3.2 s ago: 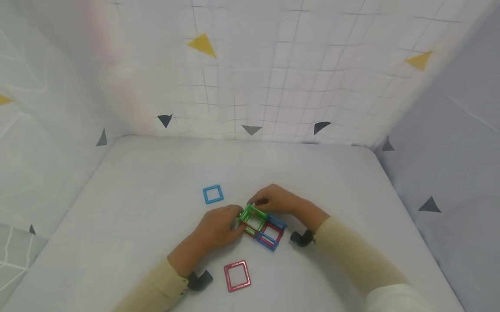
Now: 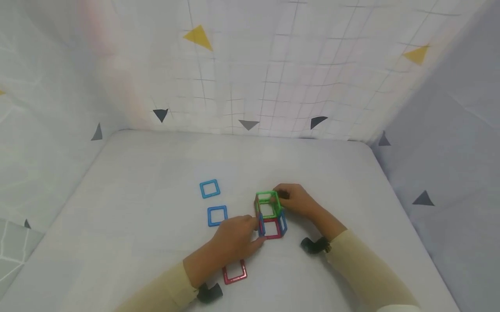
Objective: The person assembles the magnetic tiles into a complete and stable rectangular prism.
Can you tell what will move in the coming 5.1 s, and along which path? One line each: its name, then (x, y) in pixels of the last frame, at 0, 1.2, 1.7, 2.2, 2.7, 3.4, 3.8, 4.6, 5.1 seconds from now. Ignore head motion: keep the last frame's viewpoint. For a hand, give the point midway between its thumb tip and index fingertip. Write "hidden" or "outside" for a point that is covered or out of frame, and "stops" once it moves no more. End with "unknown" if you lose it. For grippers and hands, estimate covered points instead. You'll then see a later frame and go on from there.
blue square magnetic tile: (283, 223) (274, 227) (258, 224) stops
left hand: (267, 235) (257, 222) (253, 208) (238, 205) (231, 215) (229, 220) (233, 223) (242, 261) (247, 272)
right hand: (276, 198) (294, 208) (292, 224) stops

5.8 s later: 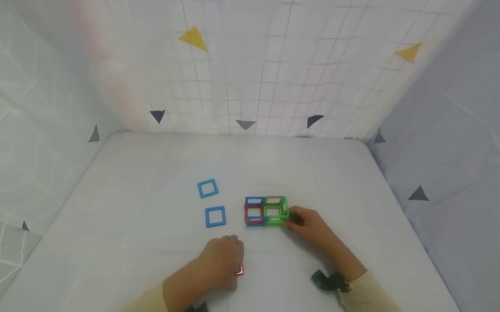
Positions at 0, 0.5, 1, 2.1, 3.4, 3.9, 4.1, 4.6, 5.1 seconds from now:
red square magnetic tile: (236, 265) (241, 254) (242, 249) (239, 224) (243, 211) stops
left hand: (240, 269) (249, 260) (252, 252) (247, 226) (250, 213) (251, 211) (251, 211) (249, 212) (242, 215)

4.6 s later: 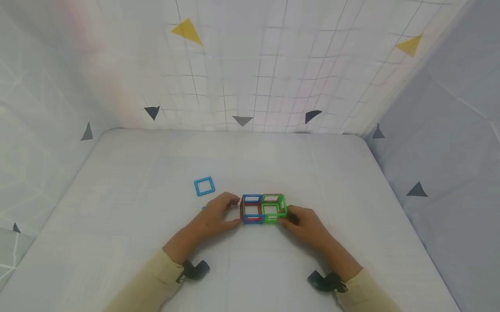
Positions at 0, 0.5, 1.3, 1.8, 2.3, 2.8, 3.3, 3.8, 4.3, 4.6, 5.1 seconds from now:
blue square magnetic tile: (209, 214) (209, 214) (213, 216) (212, 215) (212, 217) (213, 217) (219, 216) (226, 209) (236, 207) (242, 206) (250, 206)
left hand: (247, 211) (239, 214) (220, 215) (216, 217) (215, 222) (216, 220) (222, 218) (231, 211) (240, 210) (246, 209) (254, 209)

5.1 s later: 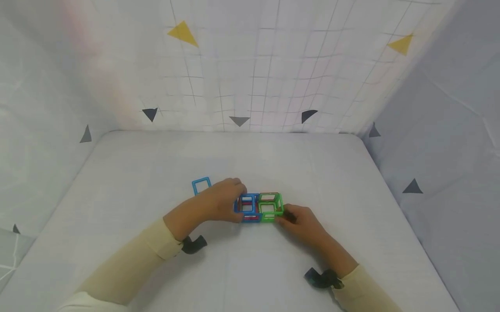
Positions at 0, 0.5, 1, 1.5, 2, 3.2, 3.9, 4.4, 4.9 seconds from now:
left hand: (250, 207) (255, 207) (256, 206) (256, 205) (255, 204) (228, 193) (216, 190) (209, 186) (206, 190)

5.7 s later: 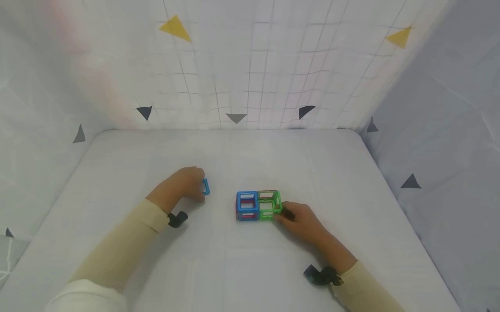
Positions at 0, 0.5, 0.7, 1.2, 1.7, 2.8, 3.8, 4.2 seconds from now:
light blue square magnetic tile: (202, 186) (205, 188) (207, 188) (219, 184) (235, 187) (260, 194) (273, 199) (274, 200)
left hand: (205, 191) (208, 193) (212, 190) (224, 187) (241, 190) (264, 196) (276, 202) (277, 202)

